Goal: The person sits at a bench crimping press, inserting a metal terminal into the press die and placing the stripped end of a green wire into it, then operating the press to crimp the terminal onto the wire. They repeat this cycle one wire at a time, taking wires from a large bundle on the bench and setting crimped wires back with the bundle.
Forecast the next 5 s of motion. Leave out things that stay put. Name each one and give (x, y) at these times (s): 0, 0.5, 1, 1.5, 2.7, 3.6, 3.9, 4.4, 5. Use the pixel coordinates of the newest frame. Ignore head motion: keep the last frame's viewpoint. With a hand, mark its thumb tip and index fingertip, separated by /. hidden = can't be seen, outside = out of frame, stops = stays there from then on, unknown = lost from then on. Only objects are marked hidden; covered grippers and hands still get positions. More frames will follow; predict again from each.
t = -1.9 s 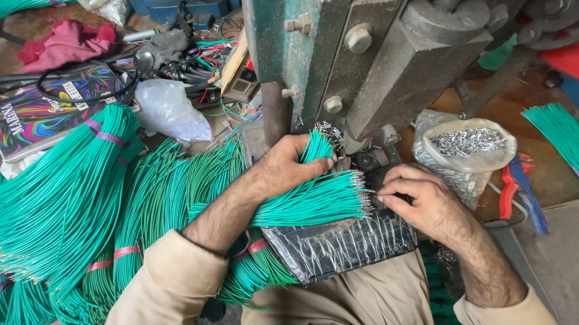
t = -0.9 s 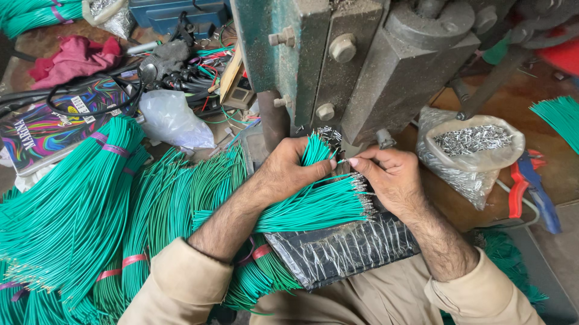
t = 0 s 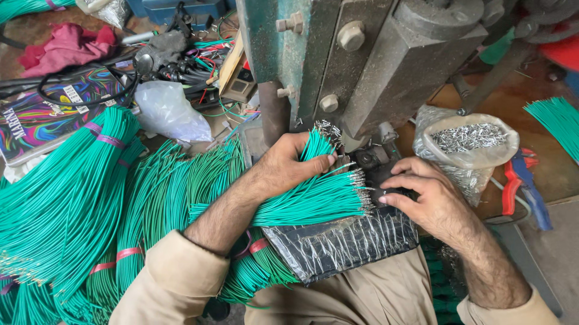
right hand: (386, 199)/(386, 185) (371, 160)/(366, 154) (354, 159)/(351, 156) (353, 157)/(354, 160) (388, 173)/(385, 165) (354, 159)/(351, 156) stops

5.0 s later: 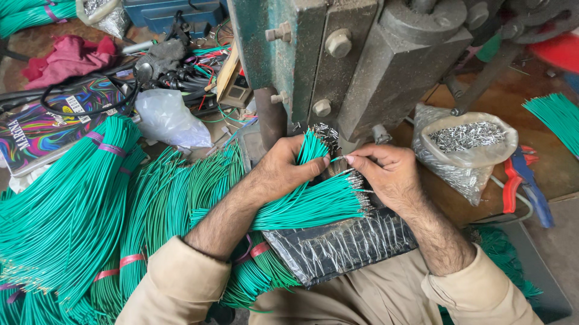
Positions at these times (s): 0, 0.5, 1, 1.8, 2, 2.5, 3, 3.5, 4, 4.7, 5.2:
bundle of green wires: (301, 197) (301, 198) (300, 200) (310, 226) (309, 224) (305, 218) (295, 209) stops
handful of small metal terminals: hidden hidden (441, 144) (402, 187) (388, 202) stops
left hand: (328, 163)/(326, 162) (329, 181)/(326, 169) (325, 177)/(323, 167) (339, 214)/(337, 199) (337, 199)/(335, 188) (338, 194)/(331, 198) (325, 165)/(321, 169) (327, 164)/(324, 165) (325, 163)/(325, 166) (326, 165)/(328, 162) (323, 166)/(325, 166)
right hand: (351, 159)/(349, 157) (445, 139)/(449, 131) (441, 147)/(435, 136) (395, 204)/(388, 199) (389, 201)/(380, 191) (394, 185)/(390, 179) (359, 162)/(354, 158) (351, 161)/(348, 159) (389, 183)/(379, 174) (366, 160)/(363, 155) (353, 160)/(352, 162)

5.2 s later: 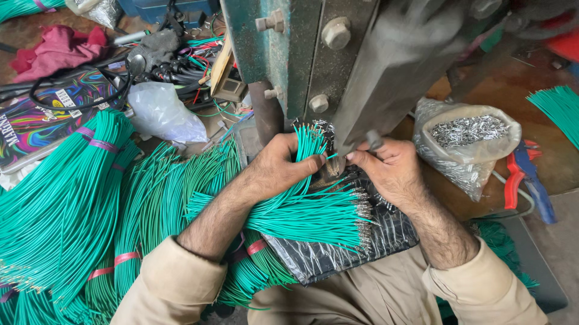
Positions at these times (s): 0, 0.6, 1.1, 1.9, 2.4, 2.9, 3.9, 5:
right hand: (352, 155)/(352, 157) (386, 195)/(387, 186) (362, 158)/(358, 151) (349, 158)/(345, 153) (375, 178)/(376, 171) (360, 156)/(357, 150) (367, 171)/(363, 162) (349, 154)/(346, 150)

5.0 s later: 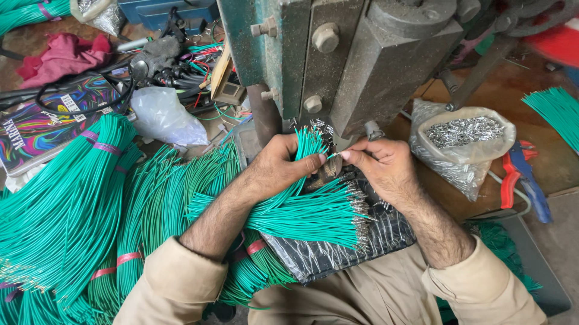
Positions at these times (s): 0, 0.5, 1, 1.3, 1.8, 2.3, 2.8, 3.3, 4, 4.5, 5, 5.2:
right hand: (347, 156)/(344, 152) (358, 164)/(352, 158) (385, 171)/(385, 164) (361, 158)/(355, 149) (346, 157)/(343, 152) (346, 158)/(343, 153) (387, 187)/(384, 177) (375, 155)/(369, 150) (346, 157)/(344, 154) (385, 184)/(382, 176) (360, 160)/(354, 152) (352, 154)/(348, 148)

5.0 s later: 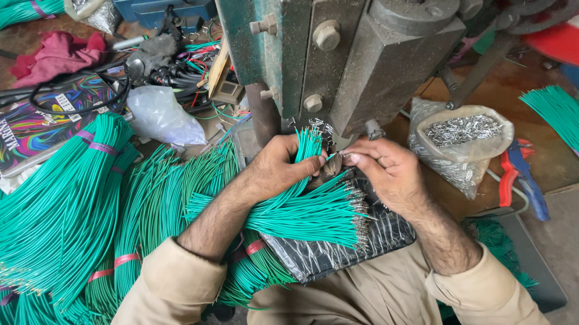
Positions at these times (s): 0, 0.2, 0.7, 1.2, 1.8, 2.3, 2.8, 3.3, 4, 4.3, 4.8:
right hand: (359, 159)/(353, 150) (351, 153)/(347, 147) (346, 155)/(344, 152) (392, 177)/(386, 169) (354, 156)/(351, 150) (345, 156)/(342, 151) (344, 154)/(341, 151) (383, 185)/(381, 175) (354, 154)/(352, 149) (347, 155)/(342, 152) (369, 168)/(363, 162)

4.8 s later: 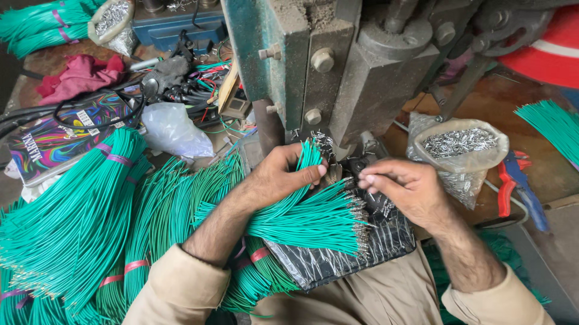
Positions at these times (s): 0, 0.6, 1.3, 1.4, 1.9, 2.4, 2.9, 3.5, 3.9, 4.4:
right hand: (370, 179)/(364, 173) (381, 192)/(379, 185) (351, 166)/(348, 163) (350, 167)/(347, 165) (348, 167)/(346, 167) (377, 197)/(374, 187) (360, 166)/(354, 156) (348, 166)/(346, 161) (348, 170)/(343, 165) (404, 205)/(398, 193)

